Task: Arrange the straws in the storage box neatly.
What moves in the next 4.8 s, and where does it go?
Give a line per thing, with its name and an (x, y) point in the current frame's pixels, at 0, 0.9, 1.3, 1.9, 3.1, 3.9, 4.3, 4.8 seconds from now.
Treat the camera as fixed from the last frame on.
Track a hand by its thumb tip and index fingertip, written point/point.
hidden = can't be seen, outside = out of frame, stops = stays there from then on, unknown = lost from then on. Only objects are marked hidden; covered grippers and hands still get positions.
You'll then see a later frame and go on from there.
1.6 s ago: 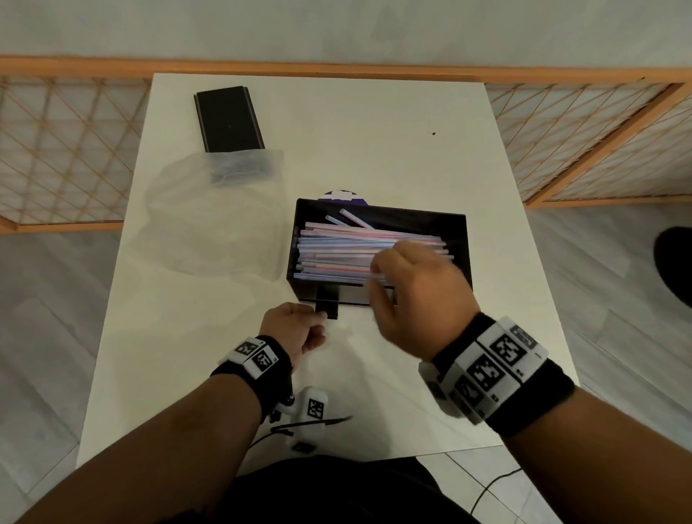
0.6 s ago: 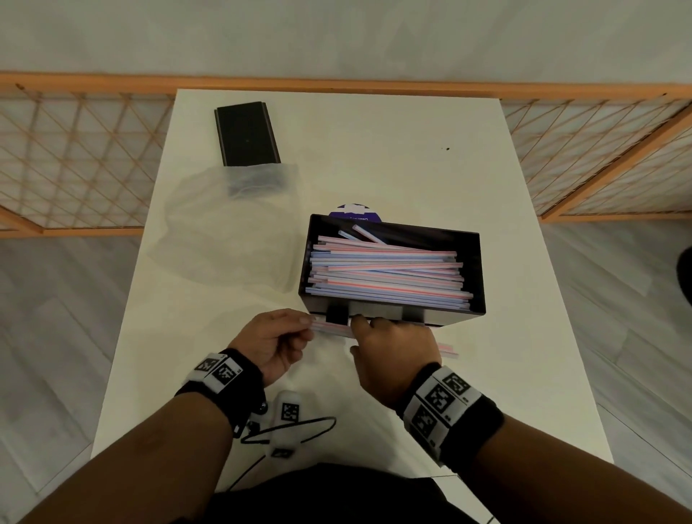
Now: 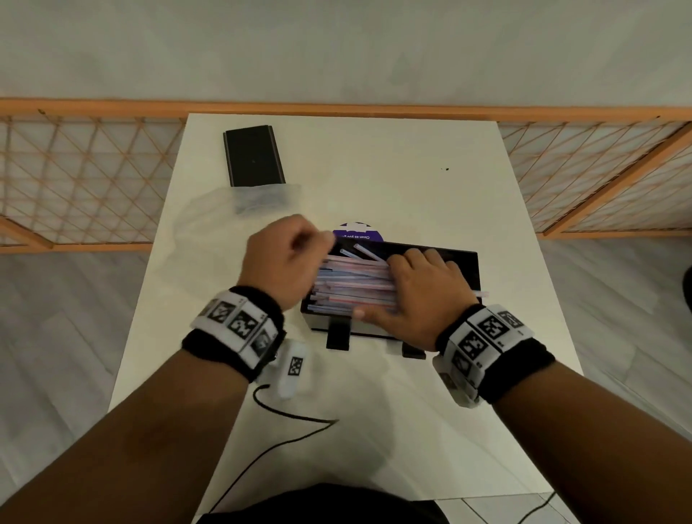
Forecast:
black storage box: (390, 290) (390, 290) (390, 290) (390, 290) (390, 290) (390, 290) (389, 287) (381, 314)
pile of pink and blue straws: (381, 285) (382, 293) (385, 291) (380, 291) (382, 293) (371, 287) (379, 290) (378, 320)
left hand: (327, 232)/(320, 248) (325, 244)/(330, 248) (370, 258)/(369, 249) (367, 254)/(364, 247) (357, 240)/(358, 244) (339, 241)/(343, 249) (381, 315)/(374, 267) (364, 369)/(365, 302)
right hand: (354, 309)/(391, 277) (344, 336)/(372, 279) (363, 335)/(375, 270) (377, 337)/(376, 284) (379, 342)/(381, 287) (367, 281)/(377, 280) (362, 349)/(385, 276) (371, 371)/(379, 300)

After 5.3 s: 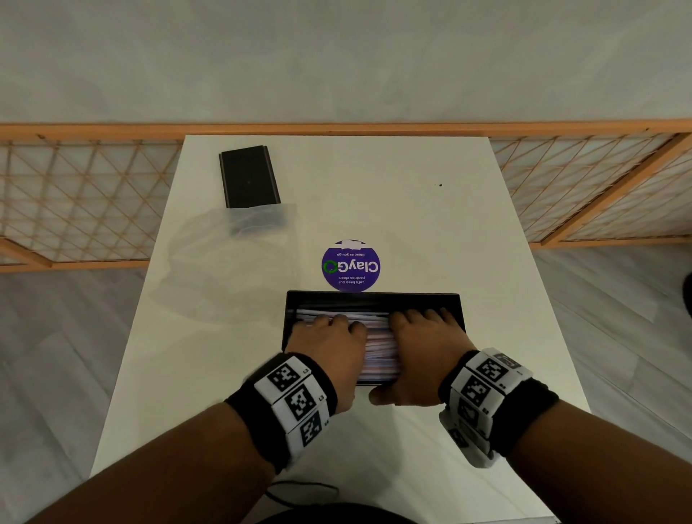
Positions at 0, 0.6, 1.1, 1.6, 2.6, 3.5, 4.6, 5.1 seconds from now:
left hand: (343, 387)/(354, 330) (360, 390)/(361, 327) (358, 391)/(360, 335) (361, 396)/(360, 334) (384, 393)/(381, 309) (359, 396)/(353, 331) (354, 390)/(348, 338) (360, 392)/(360, 341)
right hand: (368, 399)/(385, 321) (361, 404)/(367, 320) (364, 404)/(364, 331) (364, 403)/(367, 322) (365, 395)/(369, 320) (373, 391)/(377, 326) (374, 389)/(375, 343) (377, 393)/(378, 347)

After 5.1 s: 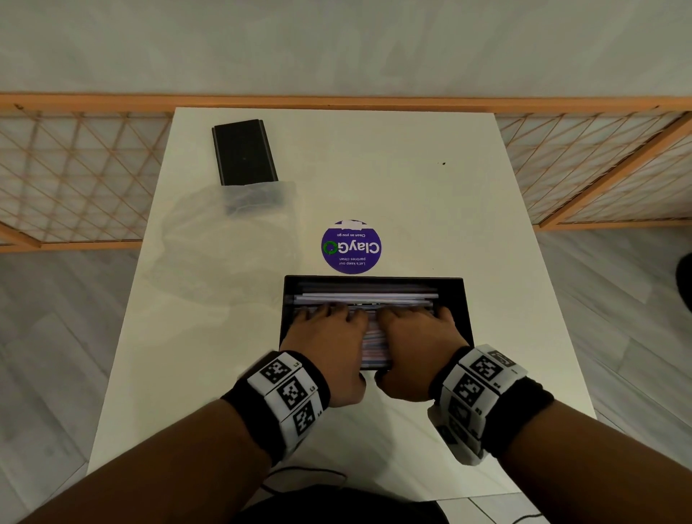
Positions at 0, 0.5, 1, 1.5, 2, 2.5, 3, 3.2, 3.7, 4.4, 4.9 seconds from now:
left hand: (363, 373)/(362, 322) (359, 369)/(362, 315) (358, 370)/(356, 317) (356, 365)/(351, 320) (355, 366)/(352, 325) (351, 370)/(350, 325) (359, 375)/(359, 322) (359, 372)/(359, 325) (355, 372)/(359, 330) (355, 371)/(359, 334) (343, 371)/(345, 359)
right hand: (380, 374)/(381, 329) (373, 378)/(374, 327) (374, 379)/(379, 326) (377, 374)/(375, 326) (377, 377)/(380, 336) (368, 375)/(387, 329) (373, 380)/(374, 337) (375, 379)/(375, 336) (377, 380)/(367, 341) (374, 382)/(366, 348) (386, 375)/(388, 361)

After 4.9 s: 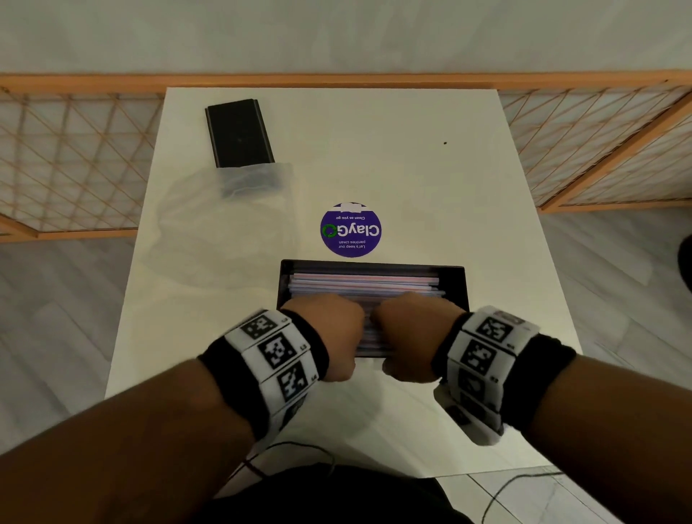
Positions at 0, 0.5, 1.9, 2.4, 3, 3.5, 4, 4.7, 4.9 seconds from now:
left hand: (344, 353)/(346, 341) (338, 365)/(336, 349) (344, 358)/(345, 336) (346, 353)/(351, 334) (343, 352)/(349, 325) (342, 356)/(344, 345) (336, 368)/(345, 328) (340, 350)/(335, 348) (337, 350)/(334, 352)
right hand: (387, 356)/(389, 342) (381, 363)/(384, 349) (385, 363)/(387, 346) (375, 362)/(375, 345) (380, 360)/(381, 342) (378, 369)/(381, 351) (378, 360)/(382, 335) (392, 354)/(384, 348) (391, 353)/(384, 348)

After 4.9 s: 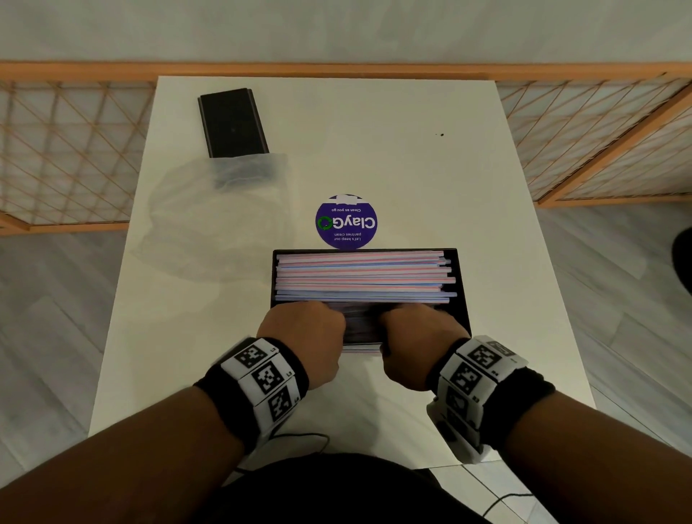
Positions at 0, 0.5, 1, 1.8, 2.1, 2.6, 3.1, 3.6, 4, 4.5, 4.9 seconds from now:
black storage box: (369, 298) (369, 298) (369, 298) (369, 298) (369, 298) (369, 298) (369, 298) (376, 280) (380, 214) (364, 266) (363, 265)
pile of pink and blue straws: (363, 286) (362, 290) (367, 291) (377, 282) (377, 282) (369, 282) (367, 282) (369, 281) (373, 221) (358, 267) (352, 266)
left hand: (332, 343)/(328, 344) (350, 347)/(345, 324) (361, 341)/(354, 231) (353, 262)/(356, 226) (335, 241)/(342, 217) (343, 266)/(338, 225) (347, 269)/(338, 227) (301, 236)/(300, 260) (273, 184)/(316, 210) (281, 210)/(295, 241) (247, 165)/(285, 218)
right hand: (386, 345)/(379, 340) (378, 344)/(381, 335) (348, 350)/(349, 271) (387, 345)/(380, 334) (413, 379)/(414, 373) (328, 356)/(355, 279) (328, 327)/(355, 257) (452, 279)/(450, 293) (479, 189)/(488, 216) (439, 266)/(436, 267) (401, 241)/(409, 254)

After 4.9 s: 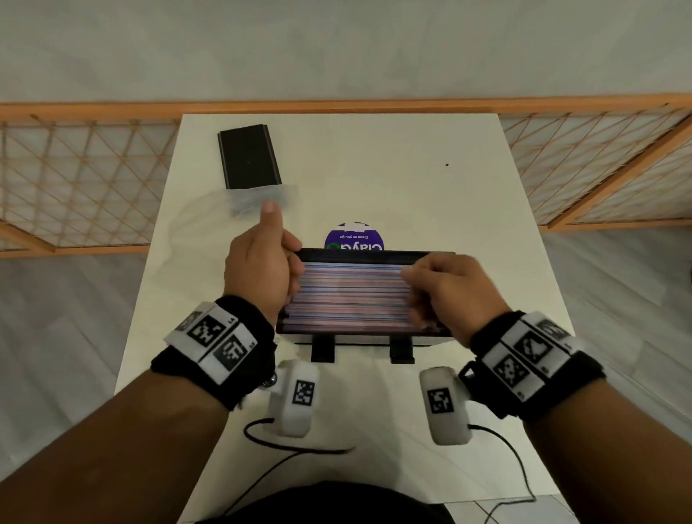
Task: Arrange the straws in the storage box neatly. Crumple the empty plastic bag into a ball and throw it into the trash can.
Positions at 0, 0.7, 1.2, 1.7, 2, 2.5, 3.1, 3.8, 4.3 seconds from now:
pile of pink and blue straws: (357, 296) (354, 294) (342, 292) (354, 291) (354, 291) (352, 291) (354, 296) stops
clear plastic bag: (216, 242) (216, 242) (216, 242) (216, 242) (216, 242) (216, 242) (216, 242) (274, 187) (419, 190)
left hand: (260, 201)/(295, 248) (294, 211)/(324, 257) (308, 219)/(328, 261) (352, 241)/(352, 294) (350, 240)/(352, 295) (343, 224)/(346, 284) (272, 313)/(228, 276) (262, 179)/(253, 201) (414, 269)/(410, 126)
right hand: (405, 270)/(412, 284) (386, 264)/(390, 272) (355, 271)/(357, 285) (366, 271)/(366, 281) (374, 268)/(368, 269) (373, 261)/(368, 267) (399, 226)/(397, 237) (357, 234)/(355, 171) (416, 161)/(406, 191)

